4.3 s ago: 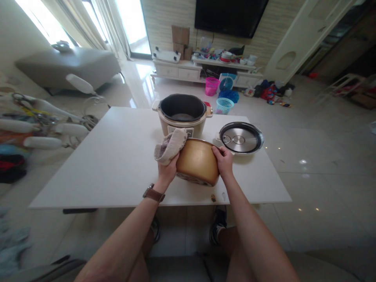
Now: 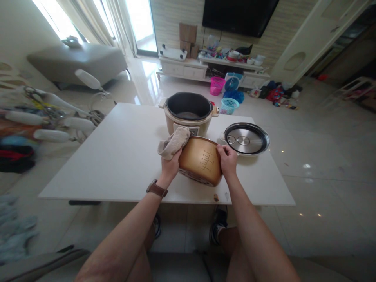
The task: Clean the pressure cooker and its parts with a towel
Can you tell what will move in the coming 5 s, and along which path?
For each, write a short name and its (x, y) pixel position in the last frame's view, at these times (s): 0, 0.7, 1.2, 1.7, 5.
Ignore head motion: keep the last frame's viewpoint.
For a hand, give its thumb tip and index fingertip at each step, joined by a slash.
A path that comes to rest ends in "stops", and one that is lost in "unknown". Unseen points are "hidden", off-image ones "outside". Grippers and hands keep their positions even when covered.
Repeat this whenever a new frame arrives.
beige patterned towel: (175, 143) (165, 144) (173, 141) (163, 145) (208, 161)
left hand: (181, 147)/(176, 141) (172, 145)/(171, 142) (178, 146)/(173, 140) (164, 142)/(164, 138) (217, 180)/(222, 164)
right hand: (219, 145)/(219, 153) (220, 145)/(220, 155) (219, 145)/(221, 156) (222, 145)/(225, 158) unknown

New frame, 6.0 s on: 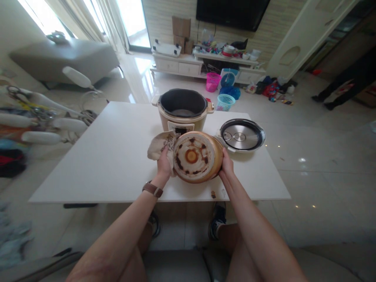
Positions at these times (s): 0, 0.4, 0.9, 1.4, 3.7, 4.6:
gold inner pot: (197, 157) (195, 159) (202, 154) (208, 150) (178, 164) (62, 133)
beige patterned towel: (162, 146) (162, 141) (193, 152) (191, 159) (127, 145) (59, 157)
left hand: (165, 146)/(169, 143) (167, 141)/(168, 137) (203, 169)/(204, 154) (196, 175)/(195, 160) (112, 142)/(124, 132) (37, 159)/(48, 149)

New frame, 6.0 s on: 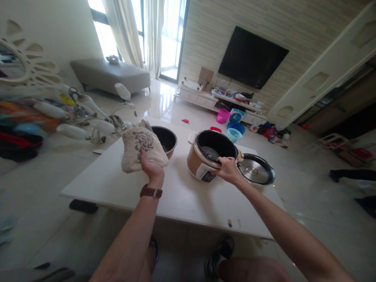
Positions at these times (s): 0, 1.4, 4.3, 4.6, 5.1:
beige patterned towel: (143, 147) (252, 158) hidden (228, 172) (222, 180)
pressure cooker body: (211, 156) (214, 180) stops
left hand: (141, 150)/(135, 143) (185, 159)/(182, 161) (192, 161)/(190, 166) stops
right hand: (212, 172)/(216, 166) (250, 162)/(248, 156) unknown

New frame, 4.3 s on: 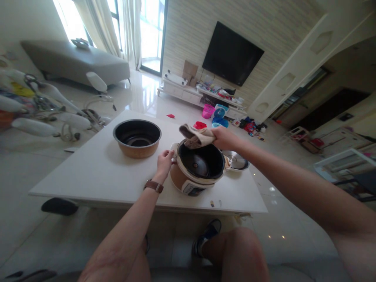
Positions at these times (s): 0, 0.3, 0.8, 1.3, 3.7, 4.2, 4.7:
beige patterned towel: hidden (209, 160) (204, 167) (194, 159) (210, 156) (210, 157) (204, 167)

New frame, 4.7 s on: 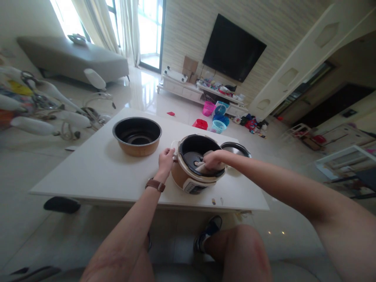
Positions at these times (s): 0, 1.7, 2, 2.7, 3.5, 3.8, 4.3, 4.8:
beige patterned towel: (205, 165) hidden (202, 153) (201, 159) (209, 161) (196, 149) (196, 156) (209, 159)

